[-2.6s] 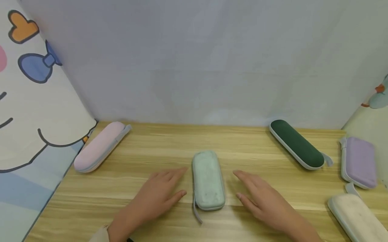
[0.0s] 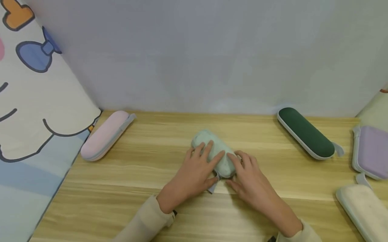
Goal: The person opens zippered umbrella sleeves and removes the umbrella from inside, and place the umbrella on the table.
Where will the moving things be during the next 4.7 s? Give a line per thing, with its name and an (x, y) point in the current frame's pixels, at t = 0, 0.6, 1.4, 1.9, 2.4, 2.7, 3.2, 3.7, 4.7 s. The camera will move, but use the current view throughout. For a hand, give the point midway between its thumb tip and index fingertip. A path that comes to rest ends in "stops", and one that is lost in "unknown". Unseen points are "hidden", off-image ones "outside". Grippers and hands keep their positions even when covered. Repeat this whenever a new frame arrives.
left hand: (218, 164) (217, 164) (218, 164) (221, 161) (223, 160) (223, 160) (223, 160) (222, 161) (212, 156)
right hand: (223, 165) (224, 165) (231, 174) (231, 174) (229, 170) (232, 168) (233, 161) (234, 163) (242, 165)

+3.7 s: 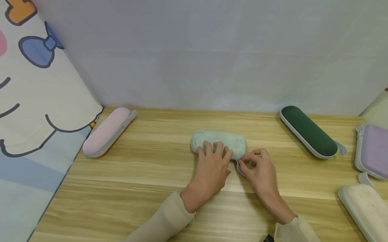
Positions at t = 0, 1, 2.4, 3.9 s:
mint green zippered case: (218, 145) (221, 151) (219, 156) (220, 154)
left hand: (224, 159) (214, 154) (210, 153) (227, 169)
right hand: (235, 161) (244, 163) (241, 163) (237, 161)

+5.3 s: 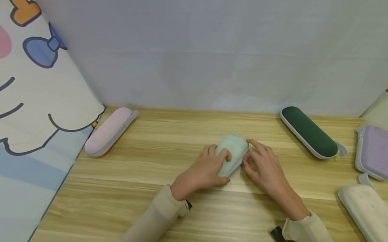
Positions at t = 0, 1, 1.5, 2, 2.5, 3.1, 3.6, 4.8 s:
mint green zippered case: (226, 158) (222, 159) (222, 163) (225, 169) (226, 174) (228, 178) stops
left hand: (225, 167) (214, 167) (211, 170) (211, 175) (212, 180) (213, 183) stops
right hand: (240, 161) (244, 157) (247, 155) (247, 155) (244, 154) (233, 157) (231, 157) (217, 159)

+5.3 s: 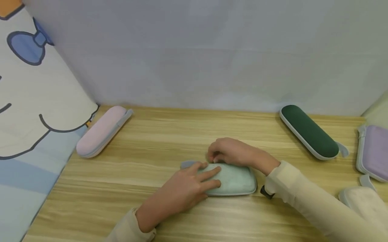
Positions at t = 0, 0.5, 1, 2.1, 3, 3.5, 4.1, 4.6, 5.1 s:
mint green zippered case: (226, 179) (225, 180) (222, 181) (224, 177) (223, 168) stops
left hand: (210, 188) (207, 187) (198, 180) (200, 169) (194, 150) (193, 145) (193, 145) (191, 139) (210, 163)
right hand: (210, 159) (217, 158) (234, 176) (241, 167) (247, 158) (244, 154) (244, 147) (238, 155) (239, 155)

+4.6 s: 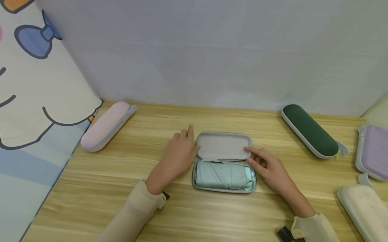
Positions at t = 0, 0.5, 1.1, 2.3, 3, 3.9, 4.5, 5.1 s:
folded mint green umbrella: (224, 177) (224, 177) (224, 177) (228, 179) (230, 161) (170, 120) (165, 124) (163, 123)
left hand: (193, 136) (212, 159) (221, 173) (224, 175) (220, 159) (170, 121) (165, 123) (169, 121)

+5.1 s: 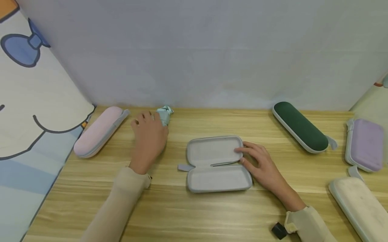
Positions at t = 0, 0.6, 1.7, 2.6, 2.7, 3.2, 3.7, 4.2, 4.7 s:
mint green zippered case: (218, 165) (220, 168) (189, 131) (181, 129) stops
pink zippered case: (99, 132) (99, 132) (99, 132) (99, 132) (99, 132) (99, 132) (99, 131) (98, 142) (100, 163)
left hand: (163, 124) (194, 143) (165, 127) (159, 129) (158, 128) (124, 123) (107, 126) (104, 139) (106, 157)
right hand: (233, 153) (237, 149) (243, 144) (242, 145) (242, 145) (241, 145) (242, 145) (245, 142) (249, 141)

